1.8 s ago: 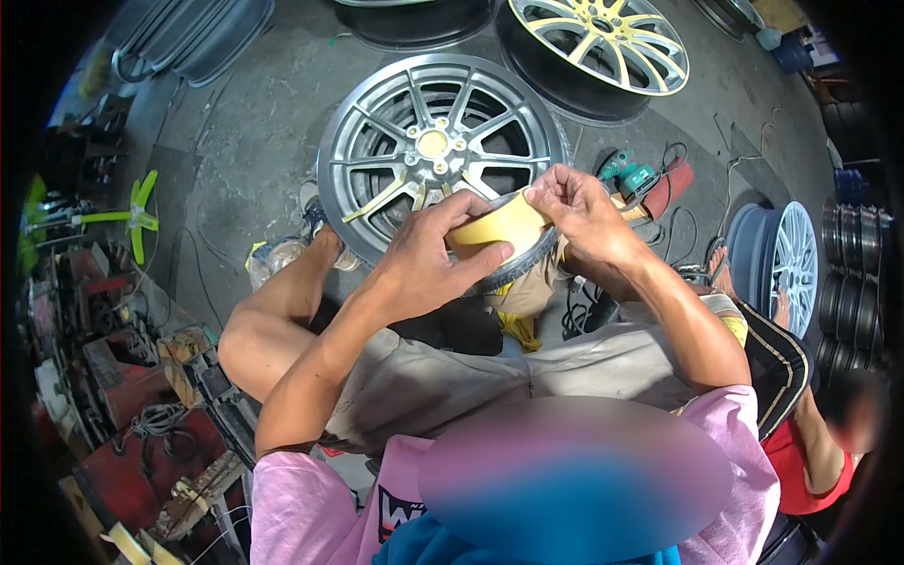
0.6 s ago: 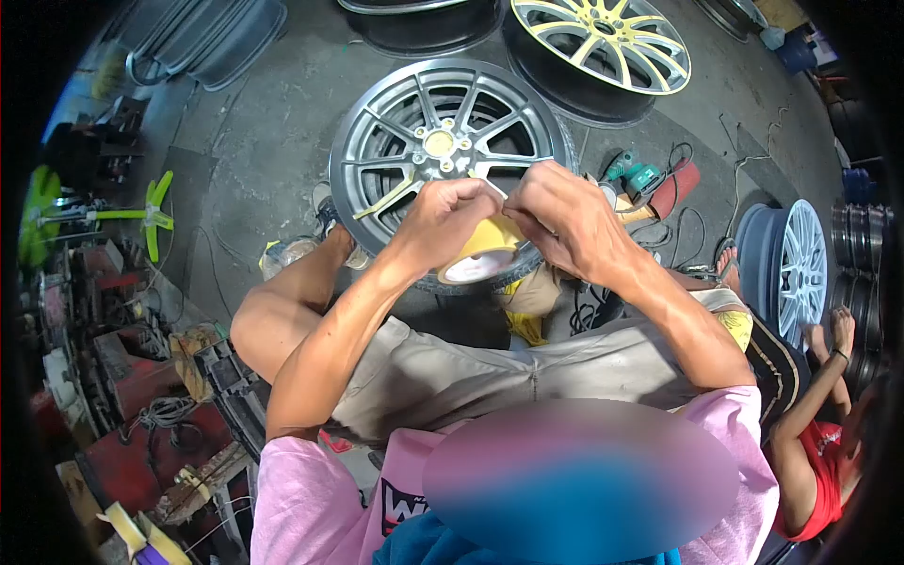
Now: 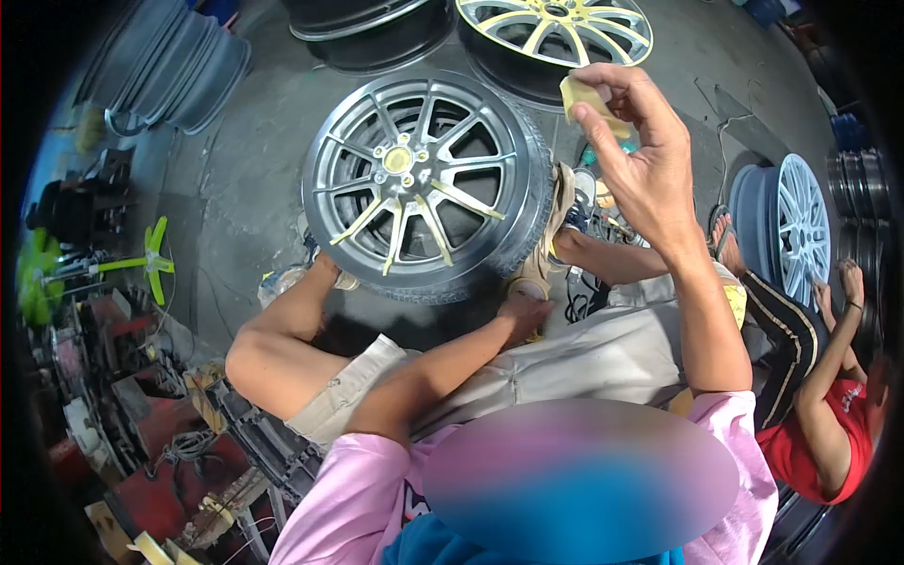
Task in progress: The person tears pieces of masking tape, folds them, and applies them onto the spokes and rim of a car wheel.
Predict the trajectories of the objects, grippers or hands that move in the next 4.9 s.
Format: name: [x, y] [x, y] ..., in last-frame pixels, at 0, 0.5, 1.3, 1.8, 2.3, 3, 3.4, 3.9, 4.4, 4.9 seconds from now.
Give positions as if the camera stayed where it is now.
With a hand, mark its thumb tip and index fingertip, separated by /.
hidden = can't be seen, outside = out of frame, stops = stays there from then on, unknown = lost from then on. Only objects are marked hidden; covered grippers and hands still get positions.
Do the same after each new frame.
torn piece of yellow masking tape: [590, 106] [525, 139] [378, 182] [404, 202] [444, 233] [424, 248] [438, 237] [415, 237] [417, 223] [409, 241]
left hand: [530, 318]/[553, 298] [482, 225]/[483, 220] [353, 183]/[330, 155] [409, 213]/[390, 190] [423, 241]/[420, 245] [398, 241]/[428, 247] [422, 250]/[429, 244] [404, 236]/[433, 245] [406, 234]/[430, 233] [400, 242]/[417, 256]
right hand: [583, 109]/[583, 75] [524, 134]/[533, 98] [397, 176]/[405, 130] [431, 198]/[422, 183] [428, 234]/[430, 223] [439, 236]/[420, 230] [445, 237]/[433, 217] [425, 234]/[418, 218] [429, 228]/[419, 203] [431, 236]/[408, 224]

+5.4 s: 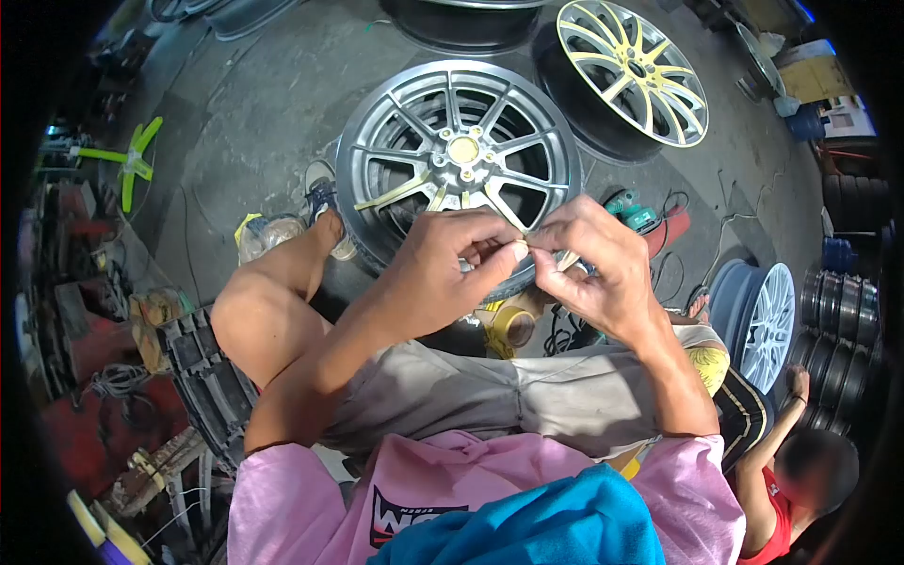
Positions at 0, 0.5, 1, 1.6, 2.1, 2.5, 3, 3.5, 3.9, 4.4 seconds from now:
wide yellow masking tape roll: [514, 328] [514, 328] [514, 328] [514, 328] [514, 328] [514, 328] [514, 328] [514, 328] [555, 339] [604, 353]
torn piece of yellow masking tape: [524, 247] [473, 224] [439, 156] hidden hidden hidden hidden hidden hidden hidden
left hand: [513, 249]/[518, 243] [447, 235]/[470, 225] [260, 178]/[275, 168] [249, 198]/[254, 193] [275, 196]/[277, 191] [298, 196]/[300, 193] [323, 190]/[325, 191] [529, 496]/[511, 471] [594, 505]/[594, 490] [572, 516]/[564, 510]
right hand: [542, 258]/[546, 242] [478, 243]/[466, 217] [446, 154]/[445, 145] [446, 153]/[444, 144] [444, 162]/[436, 151] [449, 168]/[442, 157] [482, 166]/[469, 142] [663, 316]/[664, 312] [554, 333]/[556, 339] [614, 360]/[614, 365]

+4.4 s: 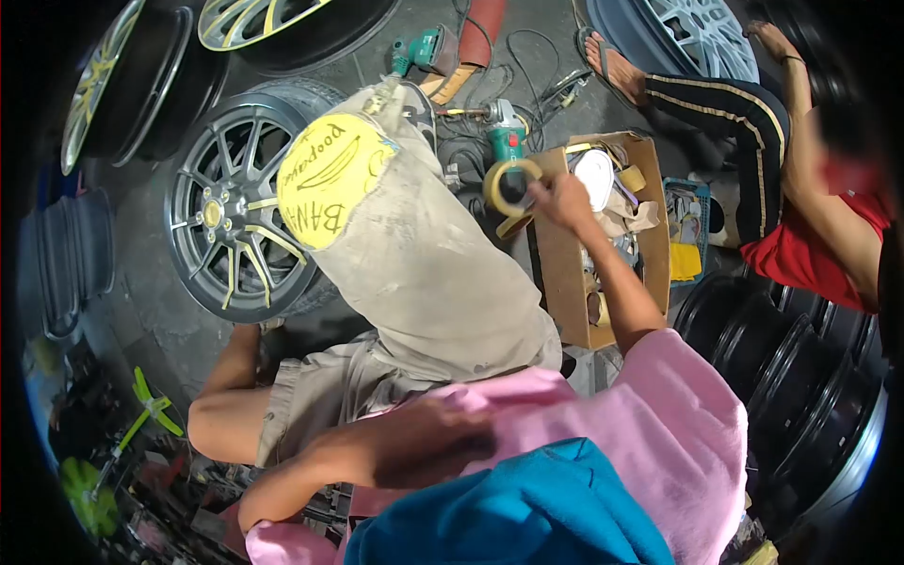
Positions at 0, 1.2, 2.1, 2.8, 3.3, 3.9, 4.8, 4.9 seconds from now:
wide yellow masking tape roll: [513, 188] [504, 97] [262, 83] [261, 472] [299, 412] stops
narrow yellow masking tape roll: hidden hidden hidden hidden hidden [321, 15] [261, 97] [251, 100]
left hand: [484, 458]/[488, 445] [283, 118]/[283, 103] [193, 78]/[216, 64] [259, 467]/[270, 470] [274, 453]/[279, 456] [294, 350]/[297, 348] [329, 449]/[329, 446] [355, 449]/[353, 447]
right hand: [524, 186]/[538, 189] [517, 120]/[507, 130] [509, 67]/[517, 74] [555, 45]/[552, 36] [508, 32]/[513, 34] [319, 23]/[342, 16] [262, 102]/[277, 89] [253, 106]/[269, 94]

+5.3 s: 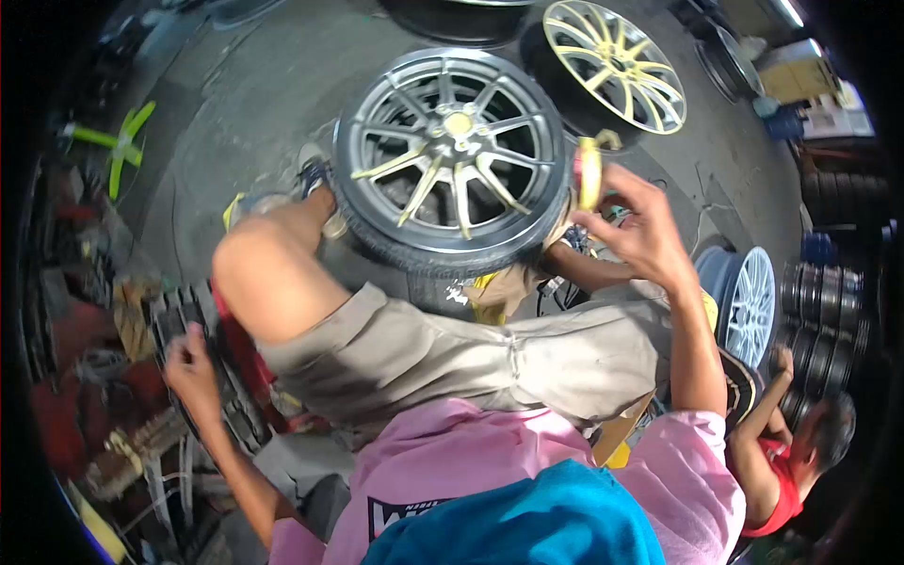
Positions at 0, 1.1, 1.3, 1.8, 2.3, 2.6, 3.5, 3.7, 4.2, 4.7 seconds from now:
narrow yellow masking tape roll: [586, 174] [640, 142] [612, 113] [556, 107] [561, 215] [554, 213] [539, 143] [548, 150] [556, 215] [507, 269]
left hand: [197, 325]/[201, 343] [411, 72]/[391, 84] [352, 115]/[326, 130] [362, 142]/[349, 157] [385, 41]/[354, 52] [380, 49]/[361, 56] [529, 133]/[512, 125] [527, 152]/[526, 135] [530, 193]/[525, 189] [496, 235]/[491, 225]
right hand: [583, 212]/[588, 188] [630, 148]/[632, 157] [603, 109]/[604, 118] [531, 103]/[549, 118] [550, 167]/[540, 194] [550, 163]/[537, 191] [538, 187]/[537, 164] [567, 158]/[579, 127] [550, 226]/[554, 212] [503, 256]/[503, 280]

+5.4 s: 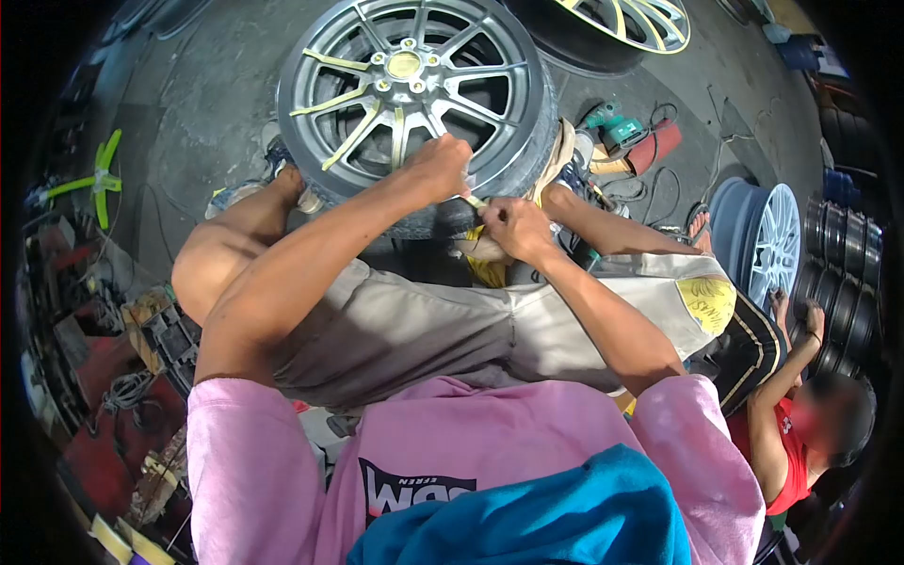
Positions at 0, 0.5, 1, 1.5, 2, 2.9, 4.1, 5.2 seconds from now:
narrow yellow masking tape roll: [494, 222] [518, 200] [516, 185] [510, 178] [509, 176] [563, 122] [517, 149] [532, 151]
left hand: [465, 188]/[456, 168] [486, 182]/[477, 155] [487, 142]/[486, 137] [496, 131]/[456, 146] [474, 179]/[464, 176] [475, 217]/[481, 216] [513, 127]/[511, 125] [526, 123]/[525, 117]
right hand: [486, 207]/[495, 215] [508, 194]/[521, 200] [506, 182]/[522, 188] [506, 182]/[521, 190] [501, 182]/[513, 185] [549, 137]/[559, 147] [513, 177]/[516, 160] [530, 133]/[539, 127]

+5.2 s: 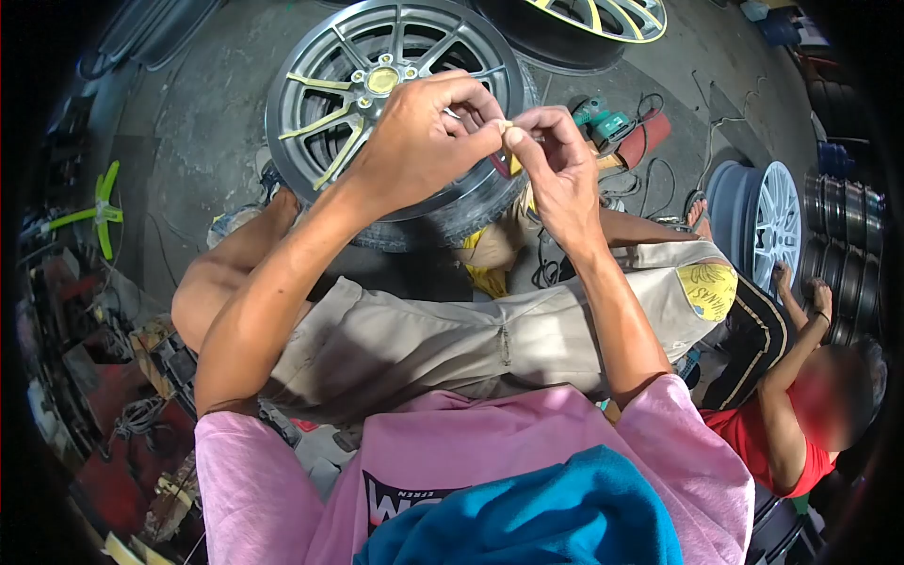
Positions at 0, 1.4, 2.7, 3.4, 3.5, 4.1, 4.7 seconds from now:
narrow yellow masking tape roll: [507, 153] [490, 238] stops
left hand: [497, 125]/[496, 120] [410, 119]/[402, 122] [406, 119]/[392, 131] [412, 117]/[382, 139] [414, 118]/[384, 138] [414, 121]/[388, 138] [416, 116]/[386, 129]
right hand: [504, 135]/[512, 128] [461, 212]/[474, 235] [459, 211]/[474, 228] [465, 211]/[477, 233] [466, 209]/[478, 230] [461, 202]/[471, 223] [464, 211]/[476, 233]

